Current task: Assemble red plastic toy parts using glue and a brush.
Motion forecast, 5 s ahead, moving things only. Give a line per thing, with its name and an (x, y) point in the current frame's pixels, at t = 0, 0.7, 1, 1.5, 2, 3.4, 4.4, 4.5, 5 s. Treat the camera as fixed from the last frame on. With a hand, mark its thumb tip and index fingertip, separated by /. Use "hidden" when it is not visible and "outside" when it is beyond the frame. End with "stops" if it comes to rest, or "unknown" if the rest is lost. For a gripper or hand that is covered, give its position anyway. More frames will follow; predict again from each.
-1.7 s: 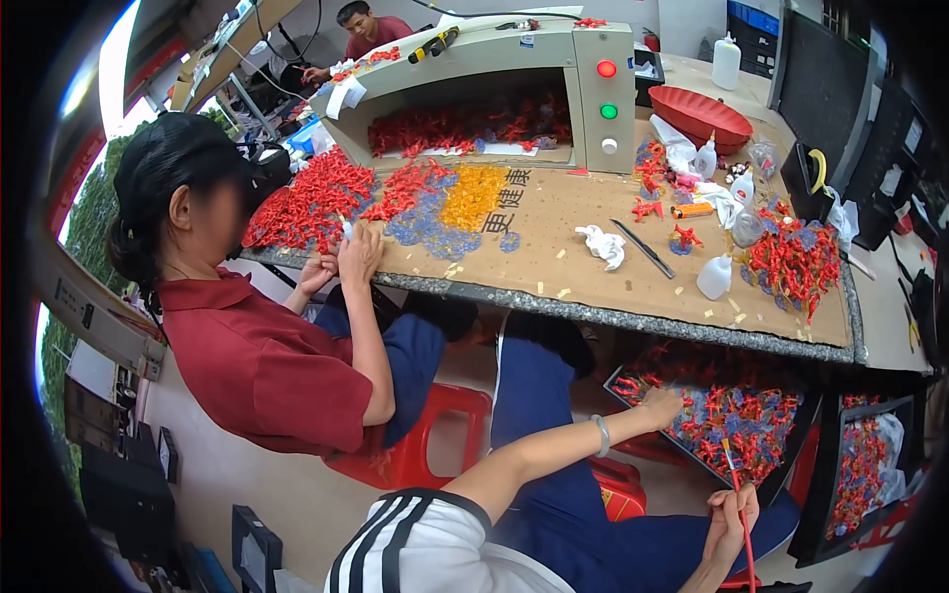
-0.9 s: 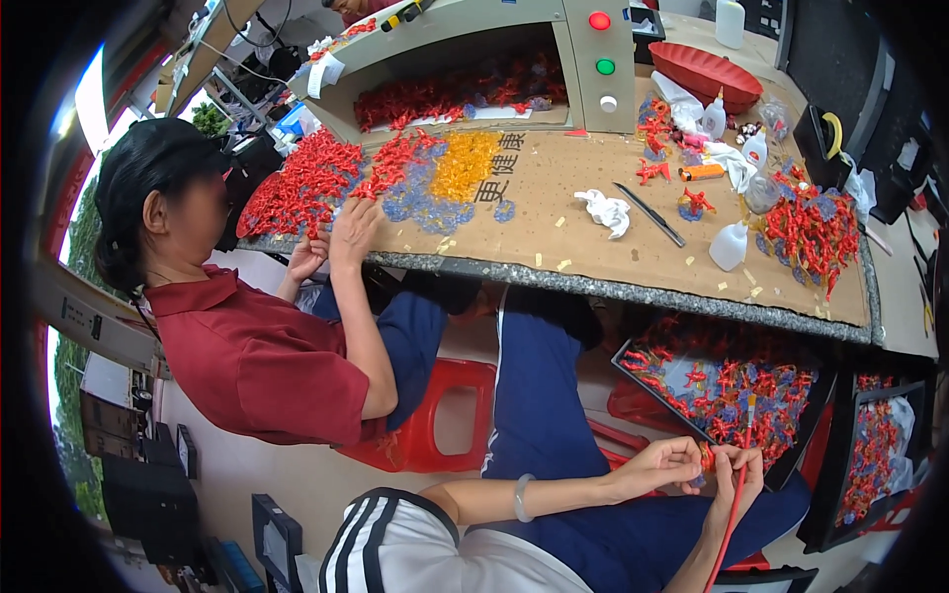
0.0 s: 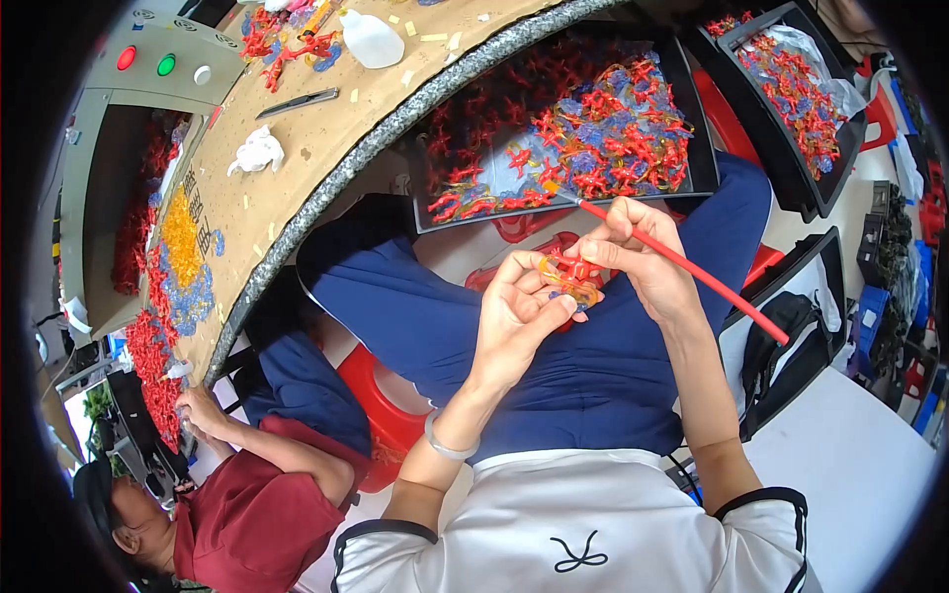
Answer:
red-handled paintbrush: (675, 258) (737, 283) (734, 304) (734, 261) (741, 241) (661, 266) (648, 270) (646, 270) (661, 267)
red toy figure with blue base: (572, 277) (542, 269) (542, 268) (545, 267) (567, 278) (561, 287) (554, 285) (555, 287) (569, 287)
left hand: (571, 299)/(556, 261) (548, 294)/(533, 253) (546, 296)/(528, 250) (546, 291)/(536, 249) (560, 301)/(550, 260) (559, 298)/(541, 255) (530, 281)/(561, 256) (532, 282)/(566, 262) (566, 296)/(551, 248)
right hand: (590, 243)/(623, 238) (647, 301)/(638, 287) (638, 315)/(634, 295) (642, 289)/(615, 278) (634, 269)/(624, 272) (576, 254)/(616, 247) (578, 268)/(617, 250) (571, 278)/(612, 252) (573, 267)/(618, 244)

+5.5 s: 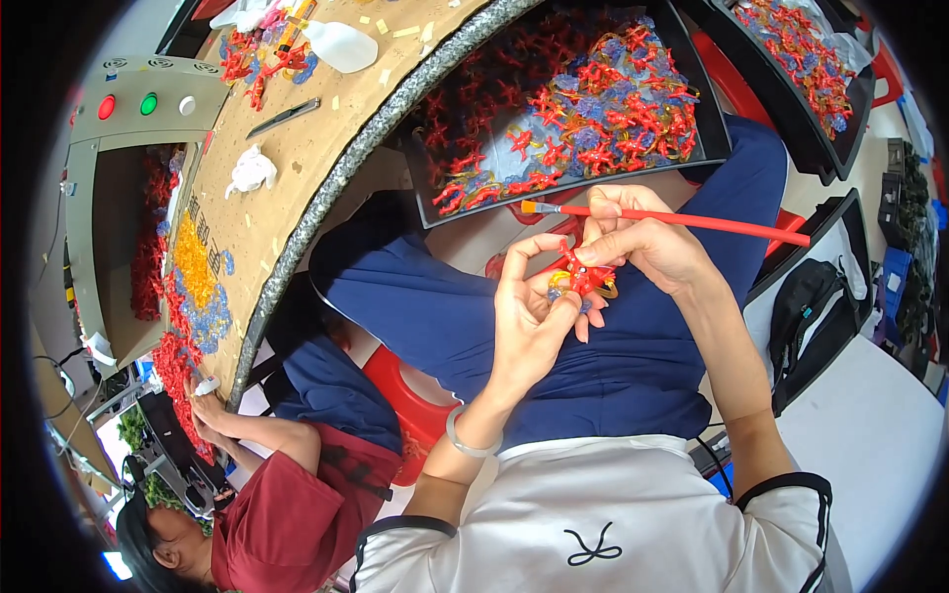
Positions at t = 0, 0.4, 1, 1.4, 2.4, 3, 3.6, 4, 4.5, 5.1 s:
red-handled paintbrush: (667, 218) (676, 267) (673, 270) (681, 253) (691, 269) (690, 250) (716, 211) (733, 251) (730, 258) (729, 243)
red toy figure with blue base: (580, 279) (551, 255) (547, 259) (560, 251) hidden hidden hidden hidden hidden hidden
red toy figure with blue base: hidden hidden hidden hidden hidden (493, 117) (543, 225) (542, 224) (555, 236) (557, 242)
left hand: (573, 291)/(561, 240) (545, 268)/(527, 224) (545, 273)/(530, 232) (577, 275)/(529, 226) (491, 148)/(478, 125) (514, 136)/(483, 116) (540, 236)/(551, 217) (543, 243)/(541, 216) (556, 254)/(547, 226) (551, 252)/(557, 247)
right hand: (585, 258)/(621, 224) (593, 246)/(640, 236) (588, 251)/(638, 237) (602, 233)/(649, 227) (632, 227)/(666, 244) (634, 198)/(664, 213) (660, 173)/(611, 146) (616, 262)/(611, 242) (614, 283)/(605, 260) (645, 247)/(625, 242)

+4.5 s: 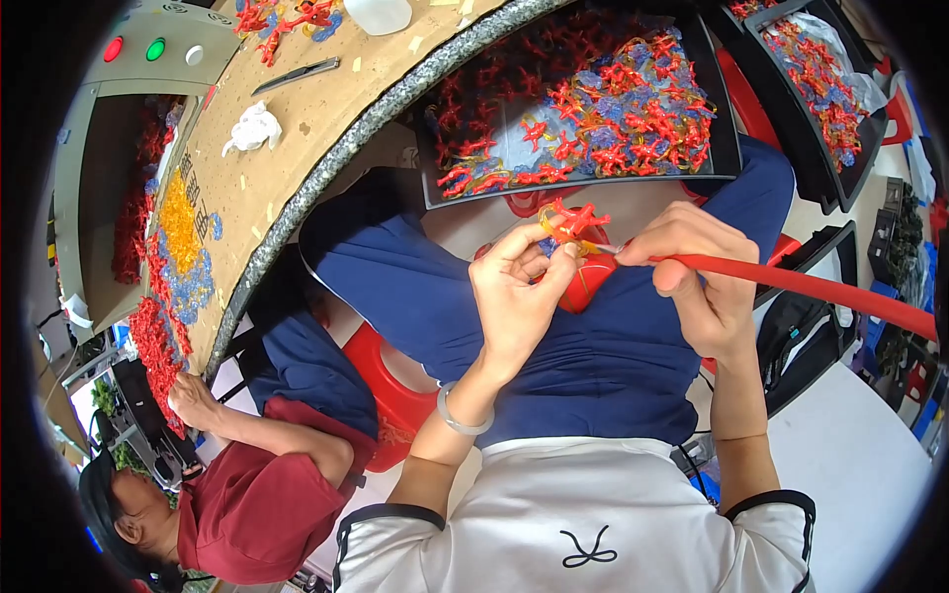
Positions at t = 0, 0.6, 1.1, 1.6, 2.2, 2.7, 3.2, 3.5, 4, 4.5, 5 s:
red-handled paintbrush: (756, 273) (758, 258) (666, 233) (691, 268) (694, 267) (693, 266) (749, 236) (752, 279) (758, 279) (754, 242) (706, 267)
red toy figure with blue base: (571, 230) (573, 236) (593, 252) (586, 247) (577, 249) (582, 238) (571, 229) (568, 232) (567, 238) (580, 239) (585, 240)
left hand: (570, 248)/(564, 219) (566, 246)/(572, 241) (564, 247)/(601, 252) (559, 228)/(568, 221) (537, 225)/(558, 226) (560, 228)/(570, 202) (589, 260)/(558, 214) (587, 263)/(555, 217) (583, 263)/(557, 219) (589, 268)/(568, 212) (604, 276)/(566, 198)
right hand: (645, 284)/(632, 260) (680, 252)/(654, 244) (610, 237)/(616, 220) (604, 236)/(621, 223) (610, 232)/(638, 224) (615, 226)/(645, 221) (689, 238)/(660, 214) (649, 249)/(646, 236) (639, 244)/(645, 238) (643, 258)/(640, 253) (618, 227)/(649, 216)

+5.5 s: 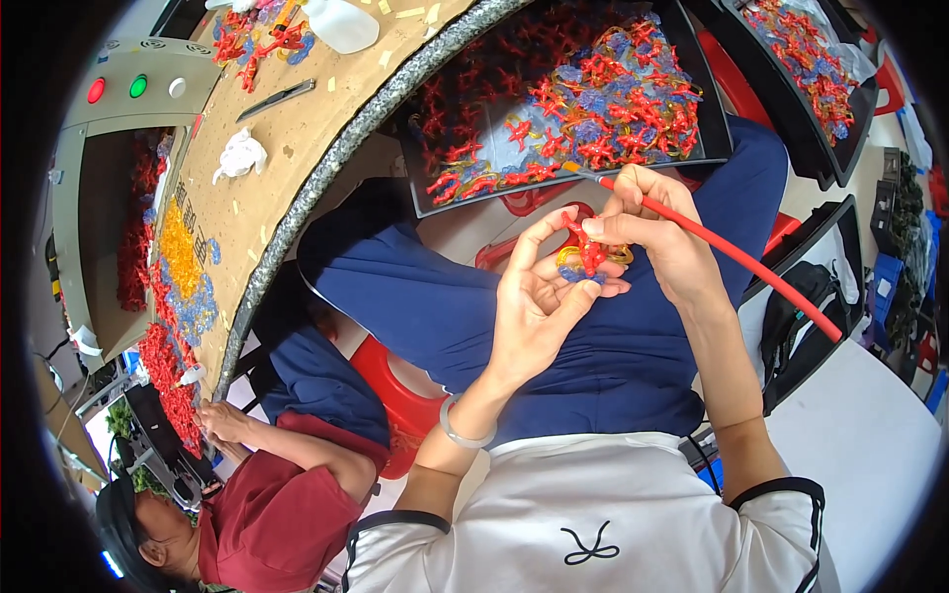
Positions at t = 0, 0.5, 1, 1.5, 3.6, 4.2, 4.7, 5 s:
red-handled paintbrush: (709, 239) (702, 239) (677, 244) (671, 235) (624, 164) (654, 186) (673, 187) (698, 168)
red toy figure with blue base: hidden hidden hidden hidden (533, 125) (524, 138) (533, 145) (532, 142)
left hand: (598, 276)/(569, 209) (597, 278)/(559, 205) (584, 269)/(533, 198) (592, 271)/(542, 199) (512, 135)/(514, 110) (540, 168)/(513, 115) (554, 174)/(535, 122) (528, 161)/(530, 125)
right hand: (594, 227)/(640, 209) (599, 222)/(635, 206) (588, 243)/(612, 209) (591, 240)/(614, 212) (547, 119)/(565, 108) (595, 198)/(577, 163) (569, 186)/(576, 171) (586, 170)/(585, 157)

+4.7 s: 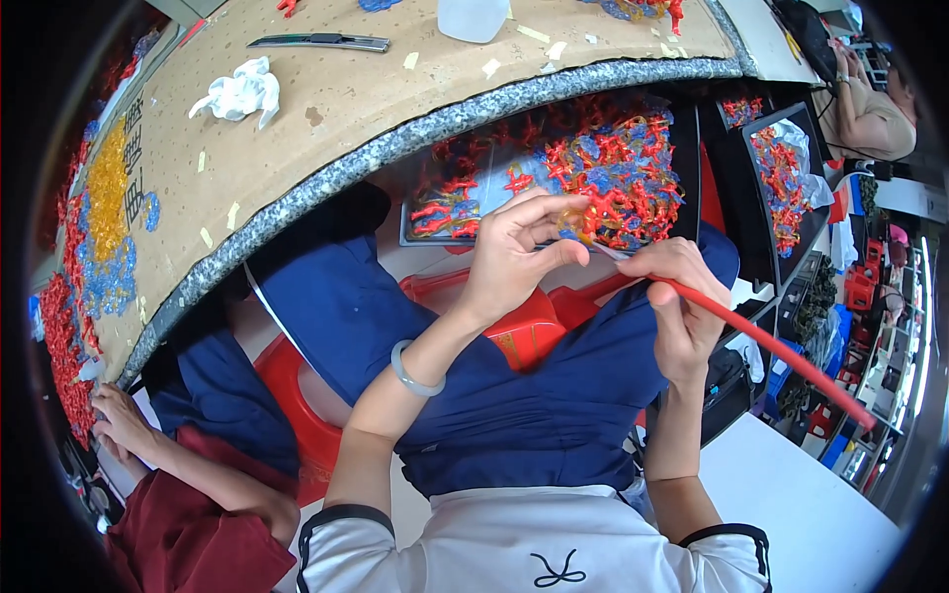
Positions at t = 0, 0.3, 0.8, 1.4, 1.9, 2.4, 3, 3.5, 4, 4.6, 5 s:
red-handled paintbrush: (727, 316) (751, 309) (680, 275) (677, 276) (718, 265) (770, 282) (682, 282) (677, 272) (678, 279) (582, 337) (251, 50)
red toy figure with blue base: (584, 222) (581, 217) (584, 237) (584, 245) (581, 240) (592, 251) (603, 274) (603, 276) (602, 273) (479, 397) hidden
left hand: (598, 257)/(592, 200) (579, 238)/(577, 197) (586, 254)/(580, 210) (578, 259)/(568, 210) (578, 255)/(577, 209) (578, 262)/(594, 240) (596, 273)/(599, 234) (593, 282)/(589, 231) (593, 279)/(591, 237) (539, 183)/(528, 167) (505, 172)/(503, 155)
right hand: (647, 289)/(636, 270) (672, 284)/(650, 261) (608, 224)/(634, 226) (611, 224)/(638, 233) (684, 215)/(663, 184) (703, 248)/(683, 244) (629, 255)/(643, 250) (624, 250)/(662, 262) (627, 256)/(659, 264) (514, 372)/(572, 355) (133, 59)/(185, 39)

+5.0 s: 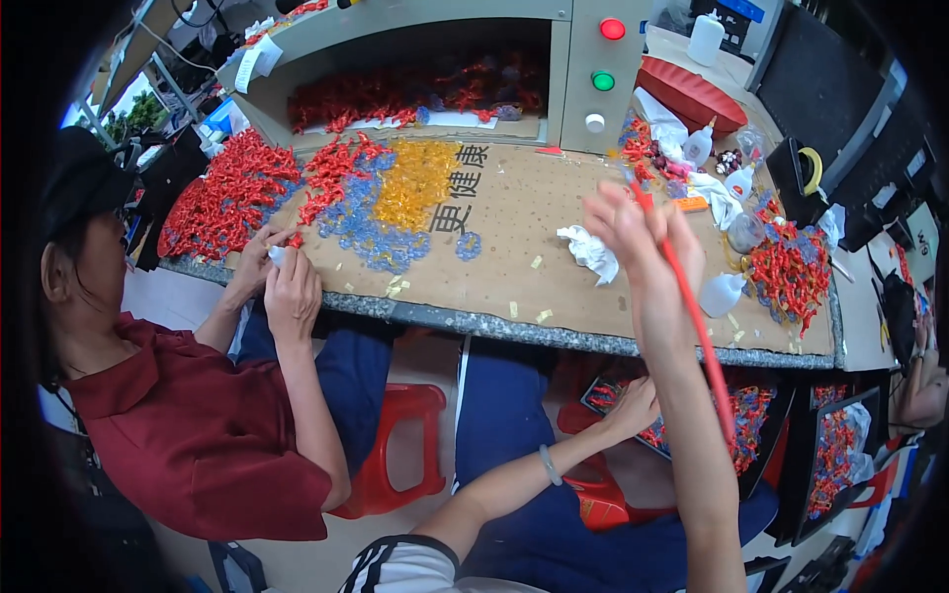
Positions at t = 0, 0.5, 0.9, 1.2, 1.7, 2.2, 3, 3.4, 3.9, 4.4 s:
red-handled paintbrush: (688, 296) (740, 504) (704, 513) (706, 483) (717, 477) (756, 490) (766, 497) (740, 487) (740, 477) (767, 494)
red toy figure with blue base: hidden hidden hidden (690, 426) (700, 432) (699, 435) (696, 441) (694, 467) (692, 467) (685, 455)
left hand: (664, 392)/(668, 381) (640, 398)/(645, 393) (640, 389)/(651, 384) (681, 424)/(689, 408) (698, 426)/(704, 410) (697, 441)/(703, 423) (695, 458)/(699, 437) (686, 472)/(691, 450) (680, 469)/(689, 443) (682, 457)/(689, 430)
right hand: (629, 212)/(653, 240) (738, 468)/(740, 488) (706, 476)/(708, 492) (700, 444)/(707, 453) (693, 452)/(712, 470) (755, 486)/(751, 456) (759, 462)/(760, 452) (713, 454)/(725, 456) (712, 453)/(726, 460) (753, 485)/(740, 480)

